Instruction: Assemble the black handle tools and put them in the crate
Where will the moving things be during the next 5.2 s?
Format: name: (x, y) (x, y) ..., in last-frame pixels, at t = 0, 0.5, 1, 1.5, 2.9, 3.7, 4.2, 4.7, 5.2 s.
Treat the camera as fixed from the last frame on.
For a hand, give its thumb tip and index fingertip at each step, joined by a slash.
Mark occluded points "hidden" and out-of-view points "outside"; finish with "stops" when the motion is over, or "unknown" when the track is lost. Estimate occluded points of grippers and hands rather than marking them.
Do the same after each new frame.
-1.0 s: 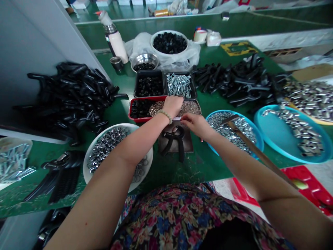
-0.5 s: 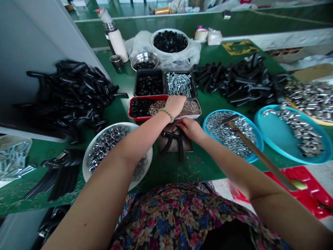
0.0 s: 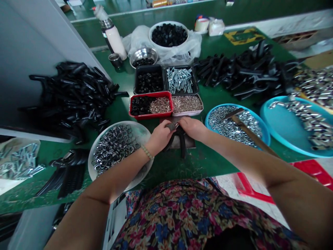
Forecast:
wooden-handled hammer: (254, 138) (246, 134) (209, 137) (190, 133) (224, 140) (216, 145) (210, 148) (192, 153) (233, 137)
left hand: (174, 129)/(174, 128) (174, 136)/(172, 137) (175, 140)/(174, 137) (175, 140)/(174, 140) (182, 125)/(180, 125) (178, 136)/(175, 136) (177, 136)/(176, 134) (169, 151)/(171, 142) (146, 113)/(145, 112)
right hand: (181, 125)/(180, 126) (219, 121)/(219, 114) (211, 136)/(207, 126) (198, 133)/(194, 125) (214, 136)/(210, 131) (208, 140)/(205, 134) (205, 143)/(201, 137) (199, 147)/(195, 135) (225, 134)/(226, 123)

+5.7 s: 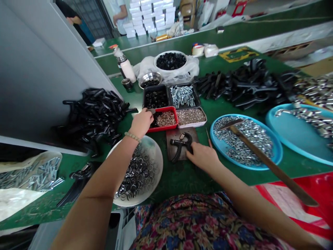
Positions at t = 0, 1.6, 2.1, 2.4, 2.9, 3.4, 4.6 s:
black two-handled tool: (182, 144) (80, 166) (80, 176) (76, 177) (78, 178) (76, 181) (76, 181)
silver bolt: hidden hidden hidden hidden hidden (189, 101) (184, 149)
left hand: (153, 117)/(153, 118) (82, 170)/(83, 167) (74, 185)/(70, 188) (71, 187)/(67, 189) (71, 190)/(67, 190) (153, 102)/(153, 102) (179, 155)/(180, 150)
right hand: (189, 150)/(194, 151) (178, 104)/(182, 107) (176, 103)/(185, 100) (181, 102)/(186, 100) (180, 102)/(185, 100) (189, 104)/(188, 101) (186, 148)/(186, 151)

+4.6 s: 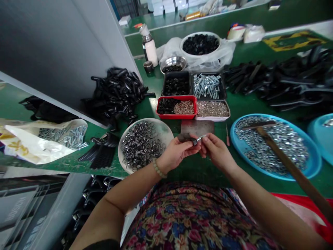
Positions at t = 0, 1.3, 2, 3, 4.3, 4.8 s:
silver bolt: (200, 139) (303, 150) (315, 154) (228, 146) (209, 136) (207, 139)
small black cap: (195, 142) (310, 155) (325, 160) (234, 157) (214, 142) (213, 148)
black handle with barrel head: hidden hidden hidden hidden (123, 103) (170, 122)
left hand: (195, 143)/(196, 139) (257, 150)/(255, 150) (257, 151)/(257, 151) (228, 142)/(226, 136) (137, 101)/(134, 105) (171, 109)/(167, 104)
right hand: (203, 138)/(202, 142) (300, 160)/(305, 149) (321, 164)/(331, 156) (238, 162)/(232, 154) (218, 144)/(216, 140) (216, 151)/(211, 145)

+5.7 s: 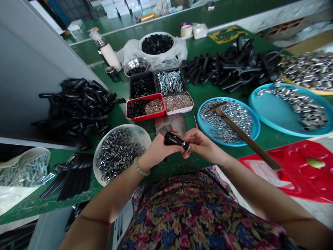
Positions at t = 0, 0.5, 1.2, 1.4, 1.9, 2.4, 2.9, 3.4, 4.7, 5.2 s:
wooden-handled hammer: (241, 134) (241, 134) (241, 134) (241, 134) (241, 134) (241, 134) (241, 134) (225, 125) (242, 121) (242, 121)
small black cap: (186, 145) (179, 143) (177, 139) (177, 138) (173, 135) (172, 135) (172, 134) (172, 135) (174, 118) (176, 125)
black handle with barrel head: (173, 140) (167, 138) (165, 138) (167, 138) (168, 130) (170, 130) (170, 130) (170, 130) (165, 122) (167, 127)
left hand: (184, 149)/(177, 133) (175, 139)/(169, 129) (175, 142)/(167, 132) (180, 146)/(172, 129) (171, 136)/(174, 126) (170, 136)/(170, 124) (171, 136)/(168, 125) (171, 136)/(168, 125) (174, 119)/(165, 114) (174, 124)/(166, 119)
right hand: (188, 146)/(185, 139) (179, 144)/(176, 135) (178, 138)/(180, 134) (177, 140)/(181, 137) (154, 105)/(155, 106) (170, 115)/(170, 115) (170, 124)/(172, 125) (212, 117)/(211, 112) (257, 89)/(257, 91) (196, 121)/(196, 118)

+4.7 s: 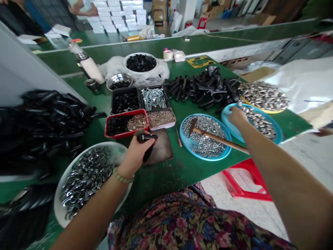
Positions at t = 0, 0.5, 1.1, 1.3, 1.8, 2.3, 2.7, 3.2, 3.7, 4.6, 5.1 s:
small black cap: (156, 137) (157, 144) hidden hidden hidden hidden hidden hidden hidden hidden hidden
black handle with barrel head: (146, 141) (149, 145) (147, 148) (147, 147) (146, 145) (157, 149) (154, 149) (154, 153) (155, 156) (153, 170) (155, 150)
silver metal sleeve: hidden (176, 137) (155, 143) (152, 145) (152, 144) (154, 136) (150, 140) (146, 136) (153, 134) (156, 144) hidden
black lever handle: hidden hidden hidden hidden hidden hidden hidden (199, 90) (192, 109) (169, 173) (147, 143)
left hand: (155, 138)/(147, 132) (155, 144)/(148, 137) (153, 151)/(144, 134) (154, 150)/(147, 133) (153, 149)/(146, 131) (156, 143)/(157, 141) (155, 145)/(153, 143) (150, 137)/(150, 142) (152, 136)/(152, 139) (154, 149)/(153, 153) (149, 156)/(151, 155)
right hand: (225, 108)/(225, 110) (176, 141)/(176, 137) (151, 144)/(155, 144) (151, 144)/(153, 143) (154, 145)/(151, 145) (165, 117)/(161, 116) unknown

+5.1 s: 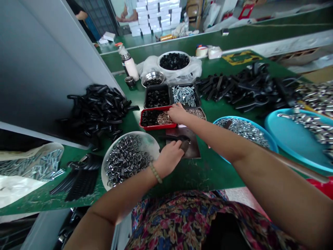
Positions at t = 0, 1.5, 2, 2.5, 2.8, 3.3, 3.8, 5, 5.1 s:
wooden-handled hammer: (265, 152) (265, 152) (265, 152) (212, 150) (216, 146) (252, 150) stops
silver metal sleeve: hidden (183, 146) (185, 143) (186, 143) (188, 142) (188, 141) (186, 140) (184, 140) (182, 136)
black lever handle: (174, 138) (179, 138) (179, 138) (178, 139) (179, 136) (187, 158) (188, 158) (184, 158) (187, 154)
left hand: (178, 150)/(180, 150) (177, 139)/(178, 137) (179, 145)/(178, 144) (177, 149)/(177, 139) (177, 151)/(179, 140) (179, 146)/(177, 150) (189, 112)/(188, 114) (181, 145)/(179, 147) (180, 143)/(178, 144)
right hand: (170, 116)/(171, 118) (190, 143)/(182, 139) (230, 137)/(230, 134) (197, 143)/(194, 139) (204, 141)/(201, 137) (196, 117)/(196, 116) (193, 114)/(194, 114) (192, 141)/(185, 138) (189, 138)/(183, 135)

